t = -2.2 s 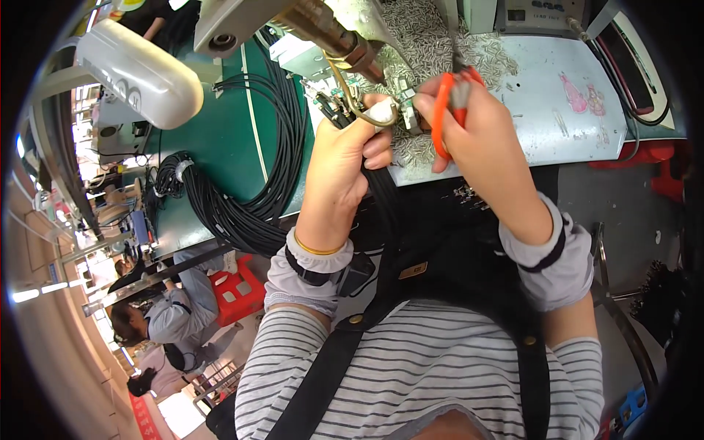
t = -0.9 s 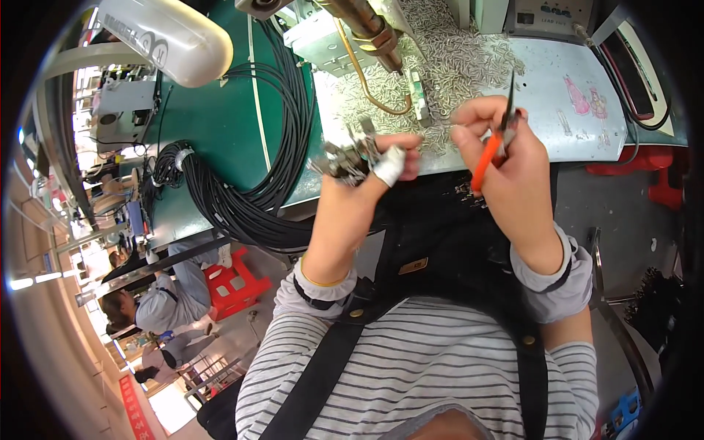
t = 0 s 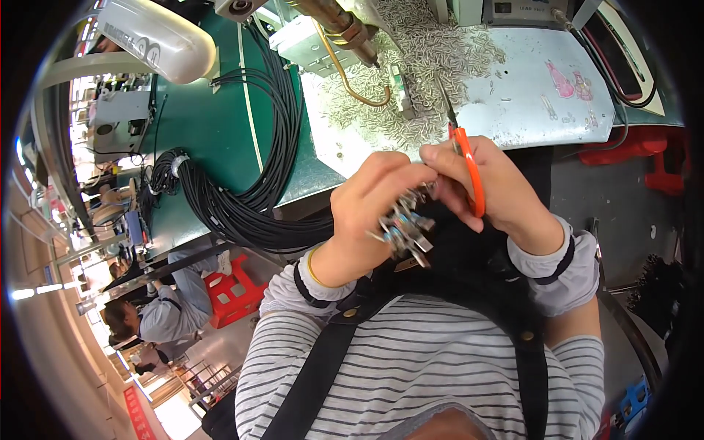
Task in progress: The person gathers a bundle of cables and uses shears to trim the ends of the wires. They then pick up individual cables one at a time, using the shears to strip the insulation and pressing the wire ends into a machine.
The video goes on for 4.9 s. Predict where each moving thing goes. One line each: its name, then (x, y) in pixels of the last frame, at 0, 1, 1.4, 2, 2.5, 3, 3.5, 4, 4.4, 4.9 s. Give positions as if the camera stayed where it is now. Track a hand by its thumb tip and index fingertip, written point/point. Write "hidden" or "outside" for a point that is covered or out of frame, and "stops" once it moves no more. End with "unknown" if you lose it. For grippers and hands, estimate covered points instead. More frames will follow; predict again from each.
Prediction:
orange-handled shears: (460, 147) (465, 191) (449, 199) (431, 72) (431, 74) (548, 127) (474, 191) (445, 218) (464, 211) (469, 191)
bundle of black cables: (403, 224) (346, 181) (346, 152) (335, 97) (335, 99) (329, 177) (355, 192) (347, 192) (343, 192) (372, 205)
left hand: (421, 181)/(422, 169) (403, 178)/(394, 162) (392, 148)/(390, 141) (374, 95)/(371, 88) (378, 95)/(373, 89) (375, 156)/(387, 139) (405, 189)/(418, 175) (397, 191)/(390, 174) (397, 197)/(391, 175) (410, 188)/(405, 173)
right hand: (429, 165)/(445, 195) (433, 190)/(444, 191) (418, 193)/(437, 208) (407, 83)/(406, 88) (411, 82)/(409, 90) (488, 98)/(487, 95) (442, 184)/(433, 169) (434, 185)/(420, 155) (426, 179)/(419, 172) (429, 170)/(429, 167)

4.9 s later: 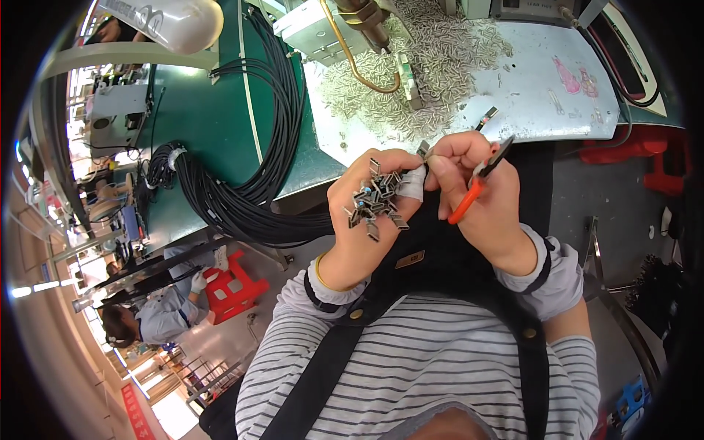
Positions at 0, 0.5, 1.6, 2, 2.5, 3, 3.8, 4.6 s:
orange-handled shears: (476, 184) (449, 194) (437, 70) (438, 70) (455, 160) (461, 141) (466, 212) (482, 209)
bundle of black cables: (376, 198) (346, 179) (348, 88) (339, 85) (376, 173) (384, 203) (354, 159) (359, 175)
left hand: (415, 181)/(411, 164) (405, 172)/(398, 155) (380, 80)/(377, 74) (379, 83)/(377, 80) (414, 161)/(421, 153) (395, 188)/(426, 158) (411, 171)/(407, 160) (412, 174)/(406, 157)
right hand: (436, 162)/(436, 158) (429, 196)/(451, 196) (416, 77)/(417, 82) (416, 78)/(418, 81) (423, 151)/(430, 146) (428, 140)/(445, 182) (448, 168)/(429, 146) (445, 167)/(446, 151)

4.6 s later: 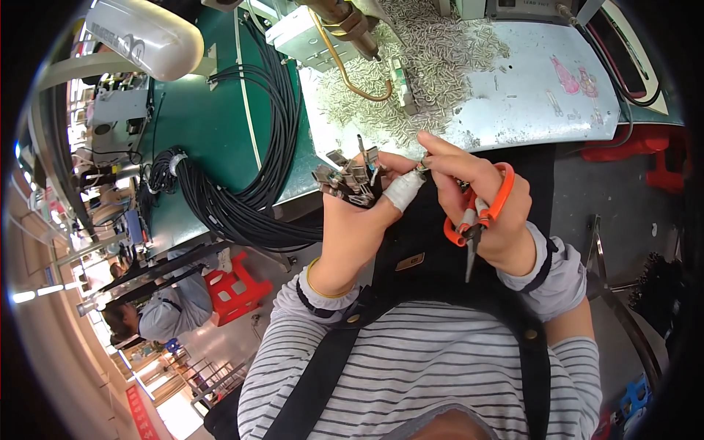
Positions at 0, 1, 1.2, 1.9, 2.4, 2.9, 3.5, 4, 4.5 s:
orange-handled shears: (477, 216) (441, 73) (434, 70) (435, 76) (448, 163) (466, 163) (449, 206) (463, 185) (438, 205)
bundle of black cables: (354, 183) (334, 91) (332, 90) (328, 93) (375, 180) (360, 177) (344, 173) (346, 201) (331, 191)
left hand: (407, 180)/(401, 164) (377, 88)/(377, 87) (376, 88)/(374, 87) (373, 93)/(371, 91) (416, 178)/(422, 175) (412, 183)/(403, 163) (394, 185)/(393, 176) (405, 186)/(395, 170) (396, 185)/(389, 167)
right hand: (440, 173)/(440, 158) (419, 79)/(426, 90) (408, 82)/(414, 86) (410, 85)/(416, 91) (425, 147)/(432, 139) (432, 147)/(442, 157) (421, 174)/(417, 162) (423, 177)/(422, 178) (416, 216)/(446, 210)

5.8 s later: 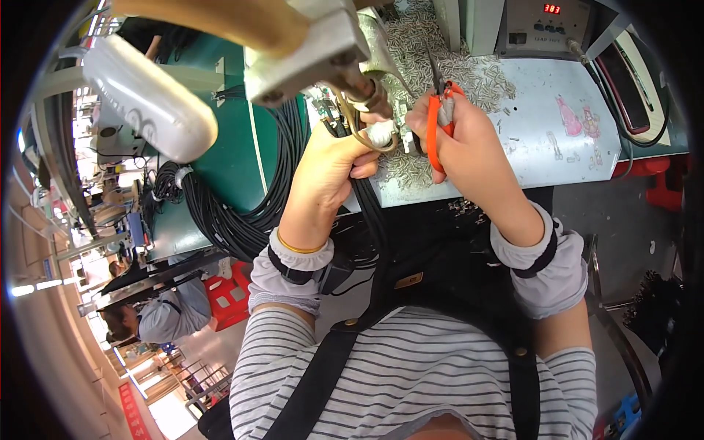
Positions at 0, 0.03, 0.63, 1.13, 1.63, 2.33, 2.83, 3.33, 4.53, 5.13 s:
orange-handled shears: (441, 110) (442, 112) (471, 193) (467, 217) (439, 247) (444, 256) (470, 228) (430, 239) (437, 110) (457, 217)
bundle of black cables: (339, 128) (338, 129) (338, 212) (390, 244) (354, 210) (367, 242) (352, 243) (337, 219) (339, 129) (392, 235)
left hand: (384, 133)/(382, 122) (384, 136)/(382, 124) (386, 225)/(395, 202) (425, 239)/(427, 229) (396, 223)/(393, 207) (407, 233)/(402, 217) (409, 234)/(399, 213) (395, 217)/(388, 198) (382, 128)/(379, 122) (422, 228)/(430, 218)
right hand: (417, 122)/(418, 127) (417, 122)/(419, 128) (429, 200)/(427, 217) (431, 209)/(441, 212) (419, 225)/(419, 221) (429, 223)/(422, 214) (427, 220)/(428, 217) (413, 235)/(431, 252) (418, 119)/(417, 122) (414, 207)/(418, 199)

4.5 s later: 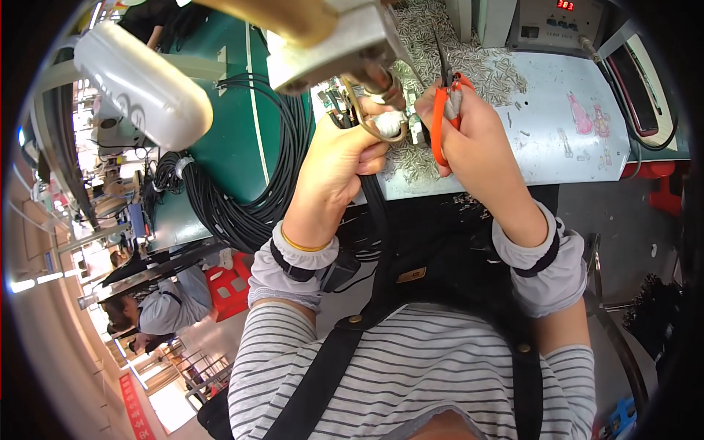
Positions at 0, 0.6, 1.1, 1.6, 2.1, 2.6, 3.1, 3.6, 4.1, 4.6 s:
orange-handled shears: (447, 101) (466, 214) (478, 194) (465, 251) (486, 242) (492, 222) (445, 239) (451, 98) (450, 103) (492, 155)
bundle of black cables: (344, 119) (398, 230) (384, 235) (362, 200) (364, 204) (361, 225) (357, 197) (346, 117) (349, 126) (343, 174)
left hand: (389, 118)/(386, 112) (428, 223)/(437, 213) (416, 209)/(420, 197) (407, 220)/(409, 202) (416, 225)/(414, 208) (419, 220)/(410, 203) (407, 197)/(402, 183) (388, 116)/(387, 110) (384, 121)/(382, 116) (399, 181)/(404, 163)
right hand: (427, 110)/(426, 113) (422, 202)/(426, 194) (439, 187)/(451, 202) (437, 213)/(429, 203) (445, 212)/(446, 205) (439, 211)/(444, 211) (420, 243)/(439, 262) (425, 107)/(430, 116) (421, 112)/(426, 115) (444, 153)/(448, 163)

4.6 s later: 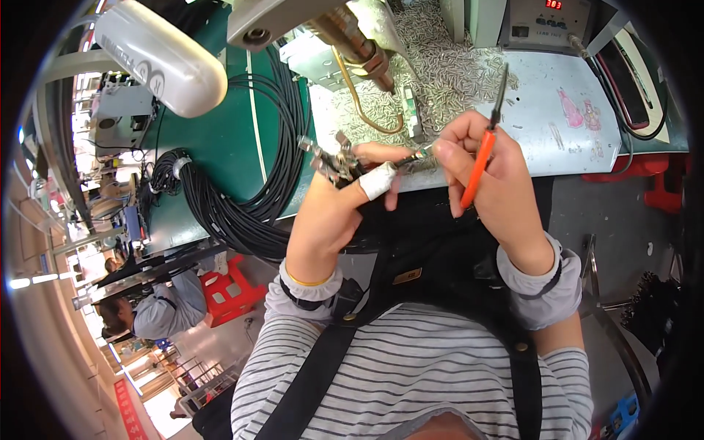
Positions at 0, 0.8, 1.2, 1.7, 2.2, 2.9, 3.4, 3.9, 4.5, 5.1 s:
orange-handled shears: (486, 145) (509, 203) (526, 229) (449, 283) (445, 285) (482, 236) (488, 214) (489, 219) (464, 208) (439, 253)
bundle of black cables: (341, 167) (404, 230) (376, 217) (363, 219) (365, 220) (379, 220) (376, 226) (371, 224) (372, 207) (348, 220)
left hand: (397, 173)/(402, 156) (444, 232)/(446, 218) (425, 234)/(429, 222) (397, 227)/(407, 213) (399, 229)/(405, 218) (423, 228)/(431, 219) (430, 236)/(434, 219) (423, 222)/(419, 202) (411, 216)/(405, 205) (401, 218)/(373, 182)
right hand: (440, 144)/(444, 155) (496, 172)/(472, 198) (515, 199)/(485, 229) (438, 272)/(462, 322) (435, 277)/(461, 323) (443, 222)/(439, 213) (443, 203)/(424, 196) (450, 197)/(434, 194) (427, 211)/(429, 241) (435, 221)/(427, 206)

